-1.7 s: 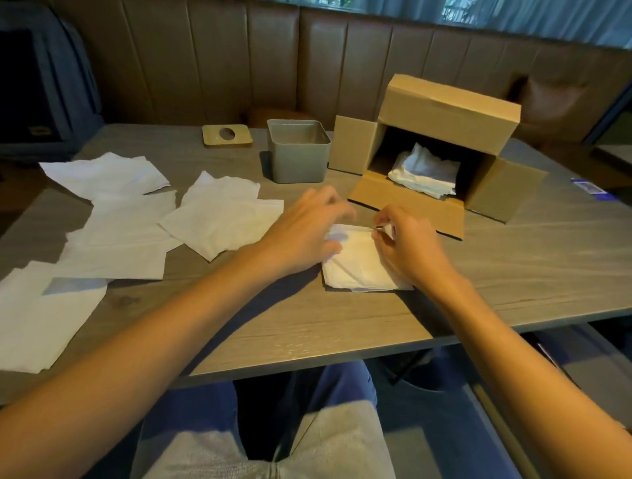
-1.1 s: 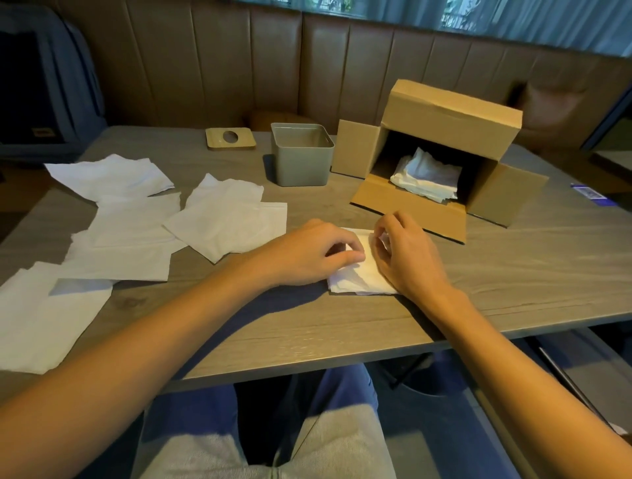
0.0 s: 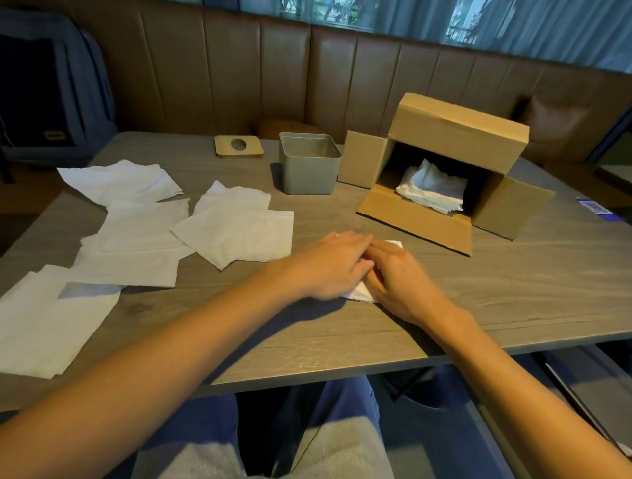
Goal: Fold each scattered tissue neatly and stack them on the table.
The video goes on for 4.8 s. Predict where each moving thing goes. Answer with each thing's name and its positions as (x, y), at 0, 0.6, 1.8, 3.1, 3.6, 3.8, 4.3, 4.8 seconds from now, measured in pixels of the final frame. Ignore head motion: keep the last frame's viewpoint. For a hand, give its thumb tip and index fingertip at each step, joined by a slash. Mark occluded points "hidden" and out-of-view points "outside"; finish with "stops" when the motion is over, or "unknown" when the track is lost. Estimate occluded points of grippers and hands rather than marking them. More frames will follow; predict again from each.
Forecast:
white tissue: (229, 235) (229, 235) (319, 217) (367, 270) (362, 265) (366, 265) (380, 262) (380, 262)
white tissue: (279, 232) (279, 232) (279, 232) (279, 232) (279, 232) (279, 232) (254, 240) (259, 231)
left hand: (378, 259)/(380, 236) (305, 237)/(300, 211) (308, 175)/(310, 171) (372, 265)/(370, 242) (371, 271)/(358, 233) (366, 269)/(350, 231) (247, 230)/(233, 218) (247, 225)/(230, 205)
right hand: (361, 261)/(352, 254) (310, 238)/(309, 220) (323, 175)/(323, 182) (370, 258)/(361, 248) (371, 264)/(370, 248) (383, 260)/(388, 243) (265, 225)/(289, 229) (274, 215)/(274, 209)

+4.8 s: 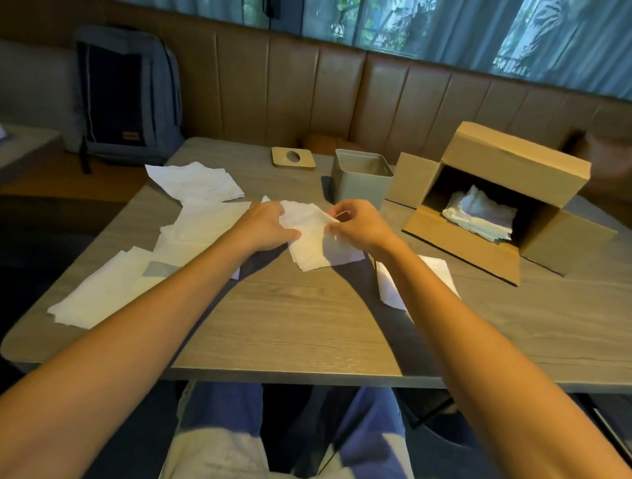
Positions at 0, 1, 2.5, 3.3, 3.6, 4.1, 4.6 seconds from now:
white tissue: (318, 237) (435, 269) (428, 274) (422, 267) (424, 265) (442, 247) (429, 225)
left hand: (301, 231)/(287, 211) (417, 241)/(415, 221) (417, 226)/(419, 231) (409, 216)/(412, 225) (410, 218)/(416, 223) (461, 266)/(433, 240) (402, 190)/(406, 197)
right hand: (327, 225)/(327, 219) (456, 232)/(448, 237) (432, 240)/(431, 232) (438, 230)/(432, 228) (444, 228)/(435, 233) (449, 219)/(439, 231) (462, 205)/(445, 214)

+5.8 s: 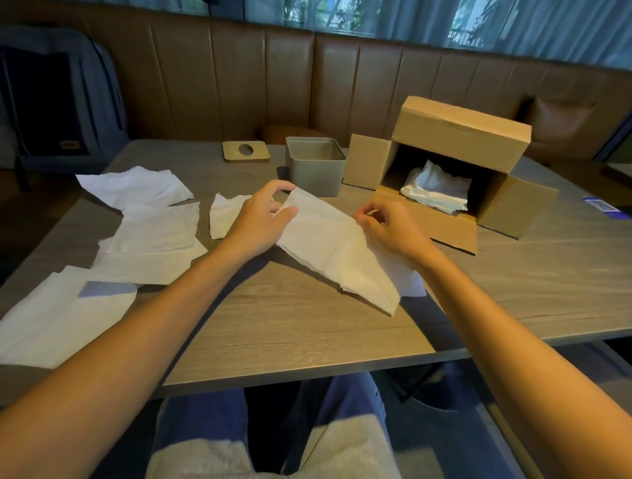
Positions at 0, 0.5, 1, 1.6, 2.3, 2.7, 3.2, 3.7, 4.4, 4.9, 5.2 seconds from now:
white tissue: (338, 247) (333, 245) (383, 259) (368, 247) (344, 252) (347, 244) (351, 245) (365, 232) (390, 262) (377, 265) (368, 263)
left hand: (294, 203)/(293, 182) (285, 210)/(282, 184) (327, 219)/(323, 189) (344, 255)/(357, 242) (338, 228)/(334, 216) (343, 213)/(345, 216) (350, 224)/(352, 222) (349, 206)/(352, 191) (378, 233)/(383, 214) (365, 266)/(354, 231) (332, 234)/(328, 214)
right hand: (357, 213)/(353, 217) (362, 220)/(355, 219) (407, 237)/(405, 239) (372, 206)/(367, 208) (358, 219)/(357, 217) (378, 235)/(378, 233) (381, 238)/(382, 241) (396, 213)/(391, 217) (393, 238)/(394, 232) (387, 270)/(399, 241) (353, 236)/(364, 222)

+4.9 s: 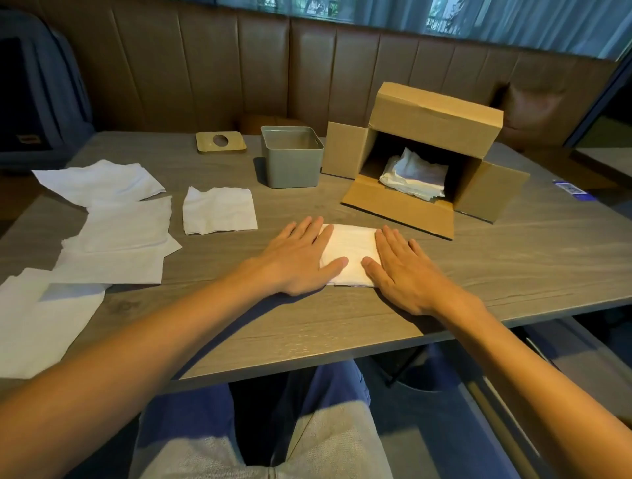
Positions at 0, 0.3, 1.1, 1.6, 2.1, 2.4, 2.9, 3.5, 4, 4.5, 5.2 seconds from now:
stack of folded white tissues: (352, 279) (352, 279) (352, 279) (352, 279) (352, 279) (373, 288) (282, 244) (234, 240) stops
white tissue: (219, 209) (219, 209) (217, 204) (300, 187) (356, 249) (369, 255) (285, 232) (236, 226) (209, 229) (209, 229) hidden
white tissue: (126, 224) (126, 224) (126, 224) (126, 224) (126, 224) (126, 224) (126, 224) (126, 224) (129, 226) (149, 194) (256, 229)
left hand: (344, 255)/(333, 221) (309, 224)/(305, 205) (206, 187)/(203, 186) (292, 168)/(291, 152) (339, 225)/(340, 218) (373, 244)/(375, 225) (286, 232)/(277, 205) (268, 234)/(266, 212) (108, 206)/(103, 193) (134, 181)/(129, 162) (248, 216)/(245, 209)
right hand: (366, 259)/(378, 230) (330, 226)/(342, 212) (228, 194)/(235, 183) (324, 162)/(320, 173) (371, 225)/(380, 223) (374, 233)/(380, 223) (301, 215)/(301, 210) (257, 217)/(261, 223) (152, 199)/(164, 193) (193, 172)/(199, 155) (287, 215)/(291, 216)

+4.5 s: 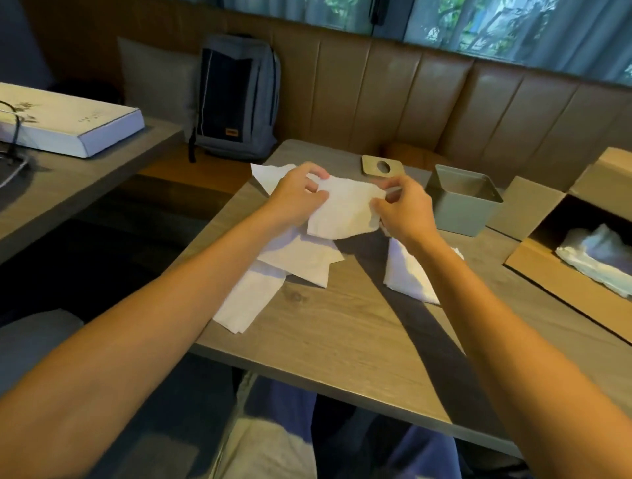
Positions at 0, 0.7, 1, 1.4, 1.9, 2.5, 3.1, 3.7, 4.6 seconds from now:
white tissue: (344, 208) (431, 270) (434, 273) (432, 272) (432, 272) (432, 272) hidden hidden hidden
white tissue: (301, 256) (301, 256) (301, 256) (301, 256) (295, 248) (319, 222) (426, 258) (423, 266) (435, 263)
white tissue: hidden hidden hidden hidden hidden (307, 245) (307, 245) (307, 245) (322, 227)
left hand: (325, 192)/(328, 175) (408, 249)/(402, 240) (400, 250)/(392, 232) (366, 221)/(363, 222) (286, 238)/(279, 225) (315, 209)/(304, 183) (415, 241)/(408, 208) (403, 243)/(401, 227) (316, 208)/(314, 188)
right hand: (374, 196)/(382, 182) (446, 260)/(447, 261) (455, 269)/(458, 272) (438, 252)/(440, 233) (303, 240)/(316, 227) (354, 184)/(352, 184) (451, 231)/(457, 217) (448, 238)/(456, 230) (339, 217)/(343, 220)

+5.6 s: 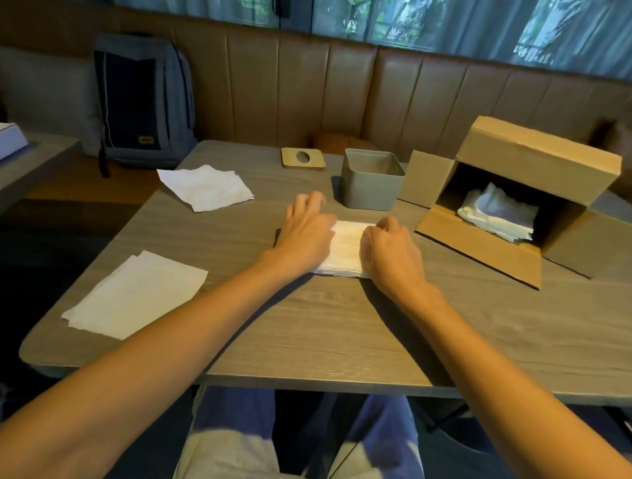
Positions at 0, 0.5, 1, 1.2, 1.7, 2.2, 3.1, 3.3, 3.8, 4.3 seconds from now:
white tissue: (346, 247) (336, 247) (329, 263) (329, 263) (329, 263) hidden hidden hidden hidden hidden
white tissue: (133, 293) (133, 293) (133, 293) (114, 310) (295, 233) (339, 248) (271, 199) stops
white tissue: (206, 188) (206, 188) (206, 188) (206, 188) (206, 188) (206, 188) (205, 187) (203, 188) (220, 161) (338, 220)
left hand: (336, 228)/(336, 217) (334, 245)/(328, 220) (183, 267)/(183, 241) (162, 275)/(160, 257) (290, 202)/(285, 188) (323, 231)/(326, 231) (185, 179)/(158, 166) (176, 185)/(162, 170) (198, 147)/(207, 152) (321, 207)/(316, 186)
right hand: (364, 245)/(371, 238) (347, 246)/(355, 232) (178, 263)/(199, 265) (168, 275)/(179, 270) (337, 200)/(342, 189) (365, 230)/(371, 221) (221, 178)/(240, 182) (221, 180)/(237, 180) (235, 150)/(248, 143) (354, 217)/(363, 201)

